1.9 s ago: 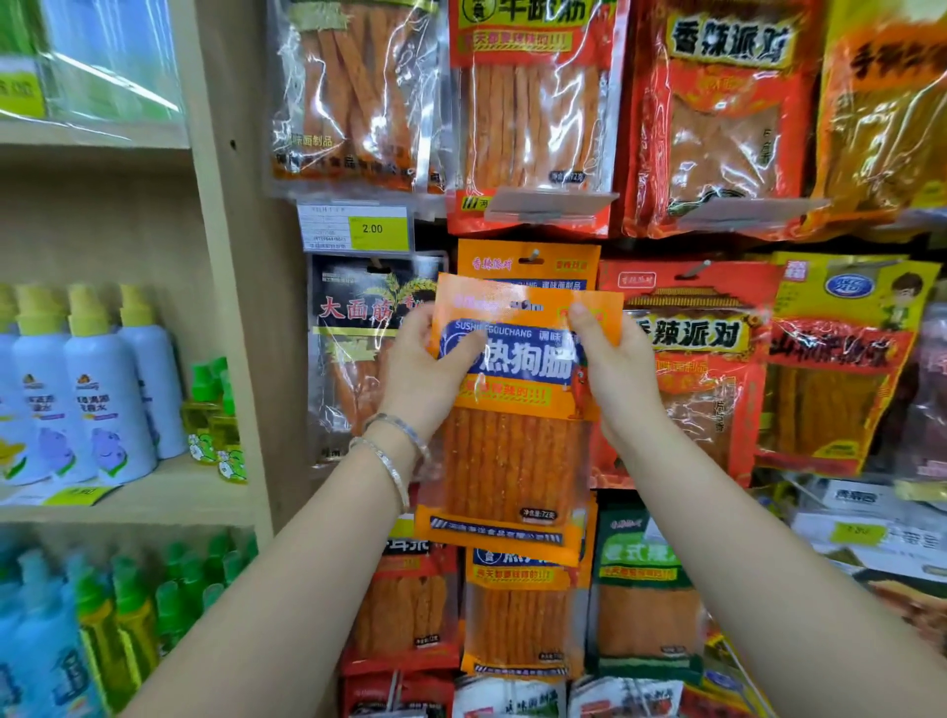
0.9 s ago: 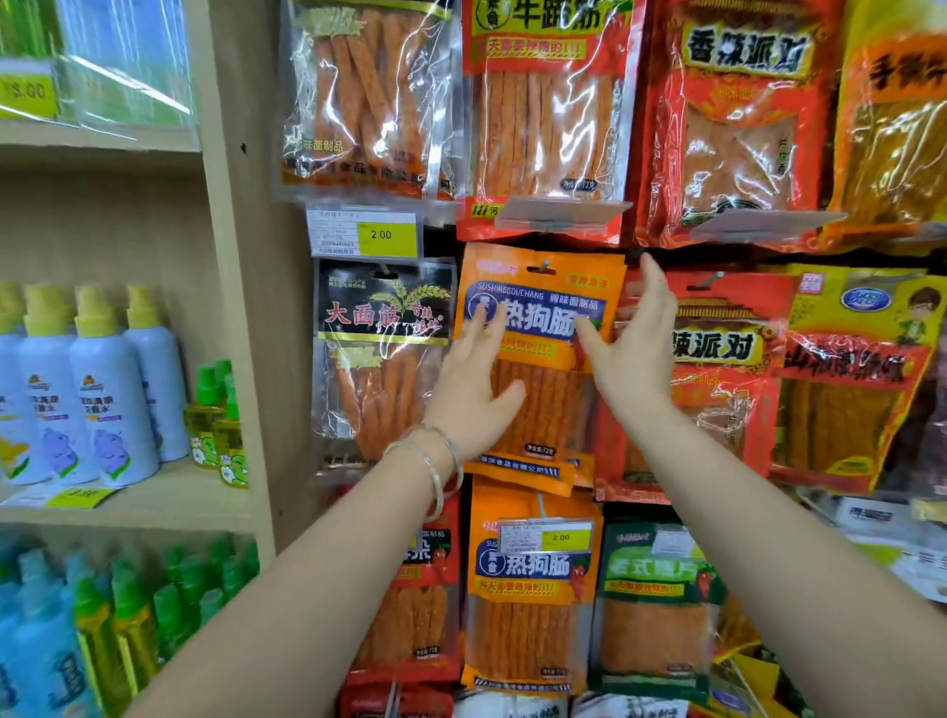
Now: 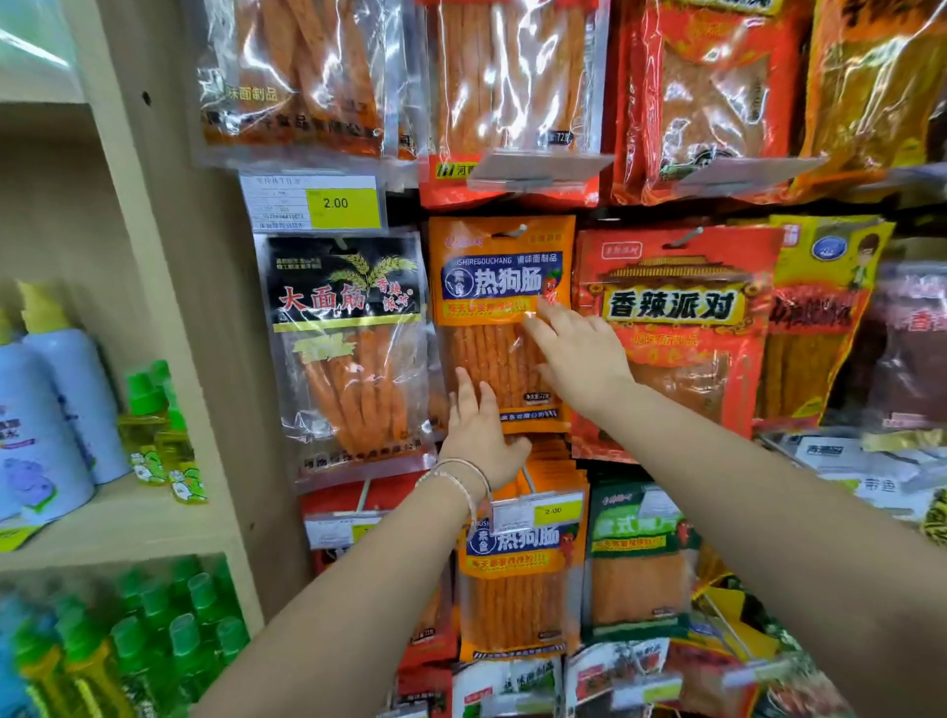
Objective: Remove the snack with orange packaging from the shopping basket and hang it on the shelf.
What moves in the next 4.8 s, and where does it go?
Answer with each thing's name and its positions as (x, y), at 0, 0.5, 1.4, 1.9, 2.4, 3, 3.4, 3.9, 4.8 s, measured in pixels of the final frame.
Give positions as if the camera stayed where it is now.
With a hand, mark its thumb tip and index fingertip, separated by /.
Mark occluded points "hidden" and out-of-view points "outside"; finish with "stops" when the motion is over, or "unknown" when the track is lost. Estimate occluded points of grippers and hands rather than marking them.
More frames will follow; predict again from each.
orange snack packet: (503, 326) (489, 416) stops
left hand: (523, 435)/(481, 378) outside outside outside outside outside outside outside outside
right hand: (544, 356)/(526, 311) (562, 702)/(557, 675) outside outside outside outside outside outside outside

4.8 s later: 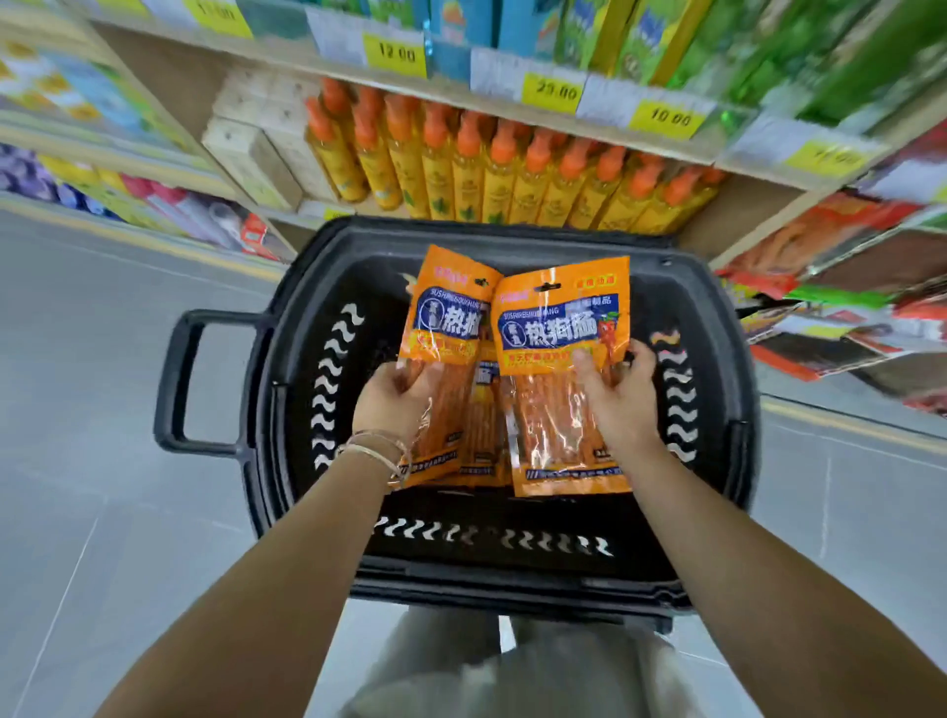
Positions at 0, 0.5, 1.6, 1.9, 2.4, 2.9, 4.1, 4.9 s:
orange snack packet: (567, 378) outside hidden hidden hidden hidden hidden hidden
orange snack packet: (441, 366) (750, 285) hidden hidden hidden hidden hidden hidden
left hand: (442, 357)/(429, 380) (797, 262)/(759, 262) unknown
right hand: (573, 353)/(605, 346) outside unknown

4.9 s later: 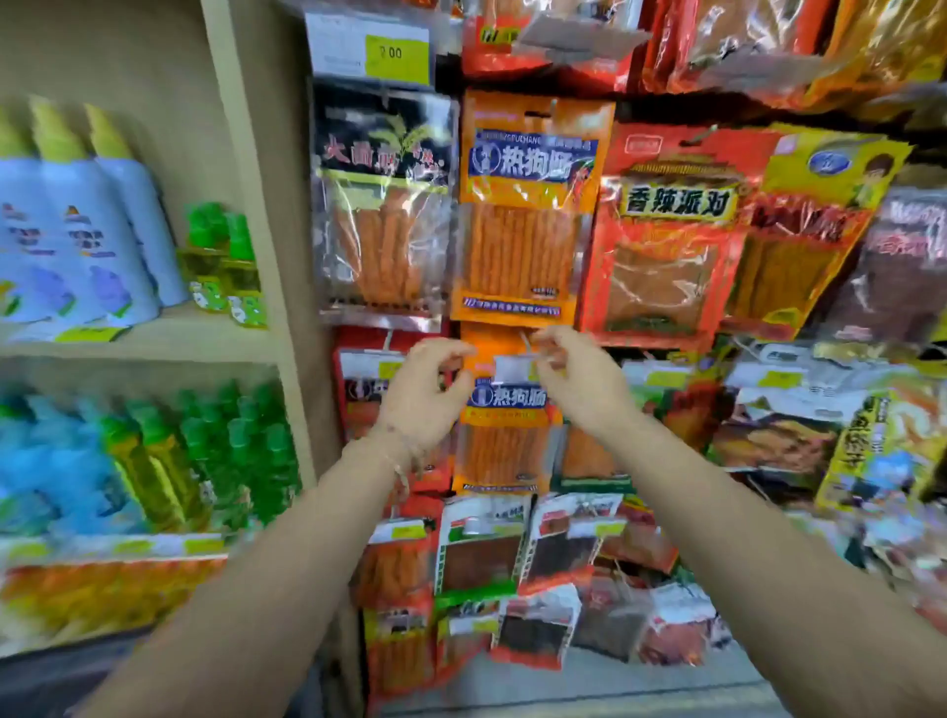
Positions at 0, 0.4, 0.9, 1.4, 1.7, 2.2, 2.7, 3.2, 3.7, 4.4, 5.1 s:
orange snack packet: hidden outside outside outside outside outside outside outside outside (457, 616) (575, 287)
orange snack packet: hidden hidden hidden outside outside outside outside outside outside (331, 577) (421, 317)
left hand: (463, 377)/(478, 354) outside outside outside outside outside outside outside outside (286, 564)/(287, 558) (370, 243)/(371, 257)
right hand: (537, 361)/(533, 337) (401, 702)/(399, 670) outside outside outside outside outside outside outside (480, 576)/(473, 563) (621, 202)/(618, 205)

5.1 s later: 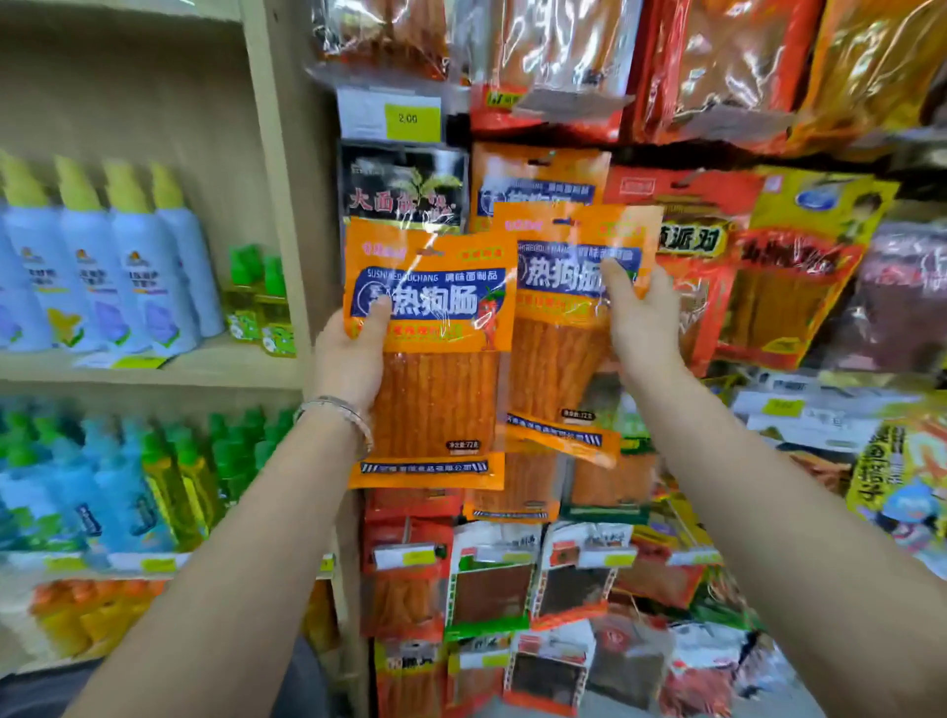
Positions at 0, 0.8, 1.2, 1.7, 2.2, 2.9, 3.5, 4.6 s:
orange snack packet: (570, 329) (569, 267) (580, 254) hidden hidden hidden hidden hidden
orange snack packet: (431, 355) (466, 289) (497, 292) (548, 269) (539, 269) (537, 289) stops
left hand: (384, 292)/(385, 303) (432, 227)/(432, 244) (461, 230)/(461, 241) (513, 195)/(493, 104) (534, 249)/(509, 176) (512, 358)/(510, 298) (247, 717)/(261, 714) outside
right hand: (607, 253)/(608, 255) (579, 196)/(584, 211) (583, 204)/(582, 207) (598, 166)/(609, 196) (581, 201)/(614, 176) (560, 321)/(567, 282) (347, 660)/(347, 627) outside

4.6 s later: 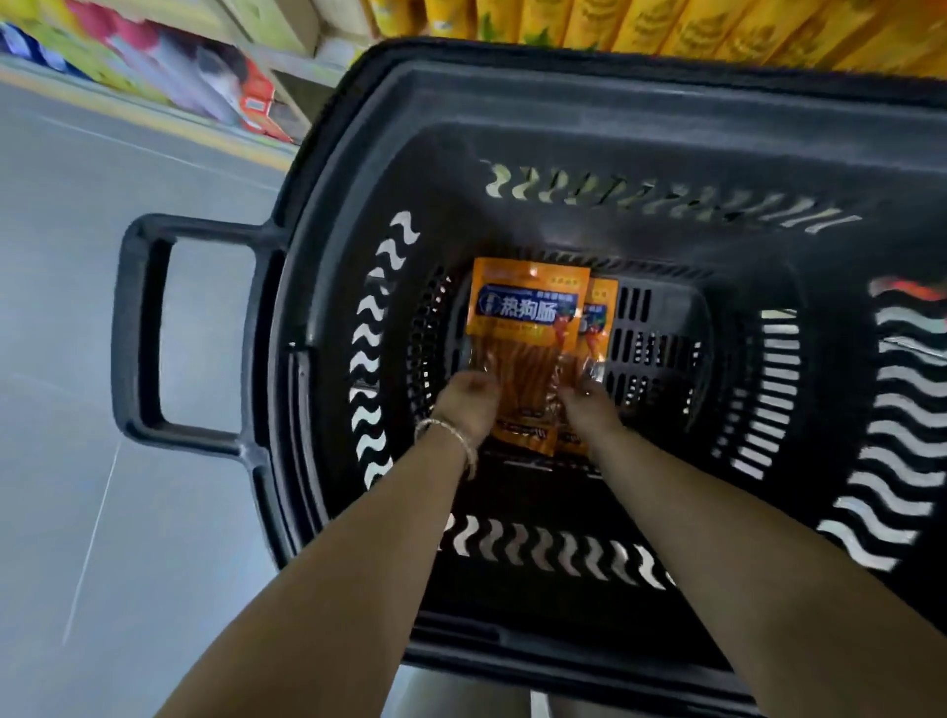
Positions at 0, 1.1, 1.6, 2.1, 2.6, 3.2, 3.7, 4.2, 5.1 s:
orange snack packet: (590, 349) (572, 359) (589, 352) outside hidden hidden hidden hidden hidden
orange snack packet: (521, 352) (482, 366) (487, 364) (662, 434) hidden hidden hidden hidden hidden
left hand: (492, 388)/(500, 395) (469, 357)/(446, 350) (471, 352)/(446, 352) (593, 370)/(591, 378) unknown
right hand: (557, 376)/(561, 377) (593, 361)/(593, 371) (597, 372)/(600, 358) outside unknown

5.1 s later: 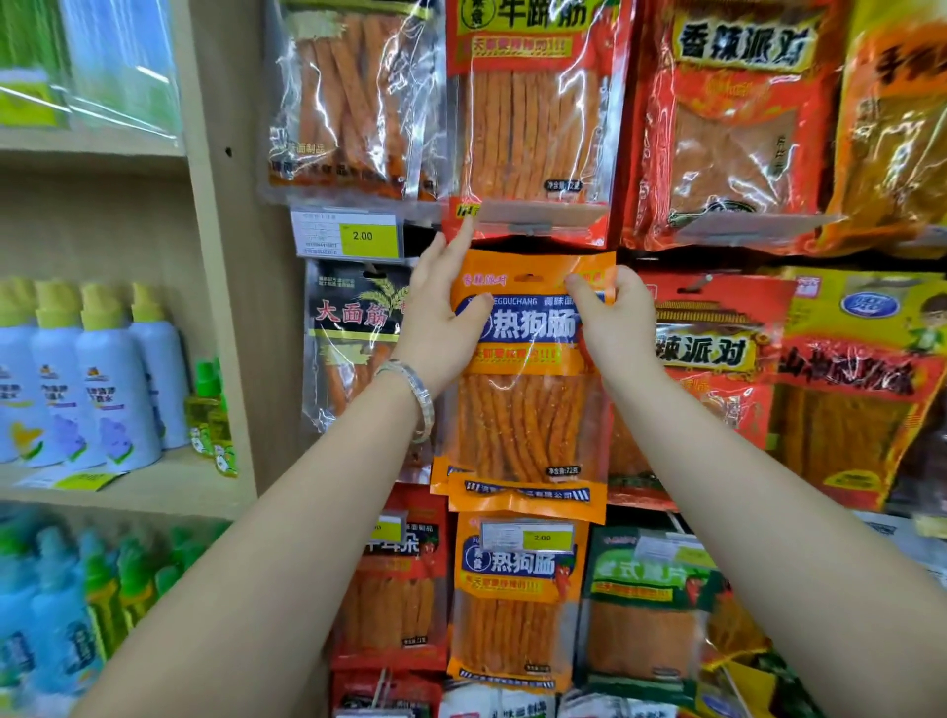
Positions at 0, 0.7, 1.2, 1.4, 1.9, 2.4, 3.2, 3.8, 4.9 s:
red spicy snack packet: (700, 385) (700, 385) (700, 385) (700, 385) (700, 385) (675, 387) (665, 393) (681, 397) (689, 383)
left hand: (486, 289)/(469, 208) (490, 282)/(466, 208) (489, 386)/(436, 330) (490, 399)/(482, 350) (488, 415)/(434, 342) (605, 421)/(632, 382) (596, 410)/(589, 354) (613, 397)/(592, 360) (785, 435)/(791, 391)
right hand: (571, 273)/(580, 293) (570, 271)/(583, 286) (583, 353)/(589, 328) (554, 380)/(569, 339) (562, 421)/(600, 357) (730, 380)/(779, 355) (722, 343)/(730, 356) (742, 345)/(736, 352) (900, 409)/(913, 388)

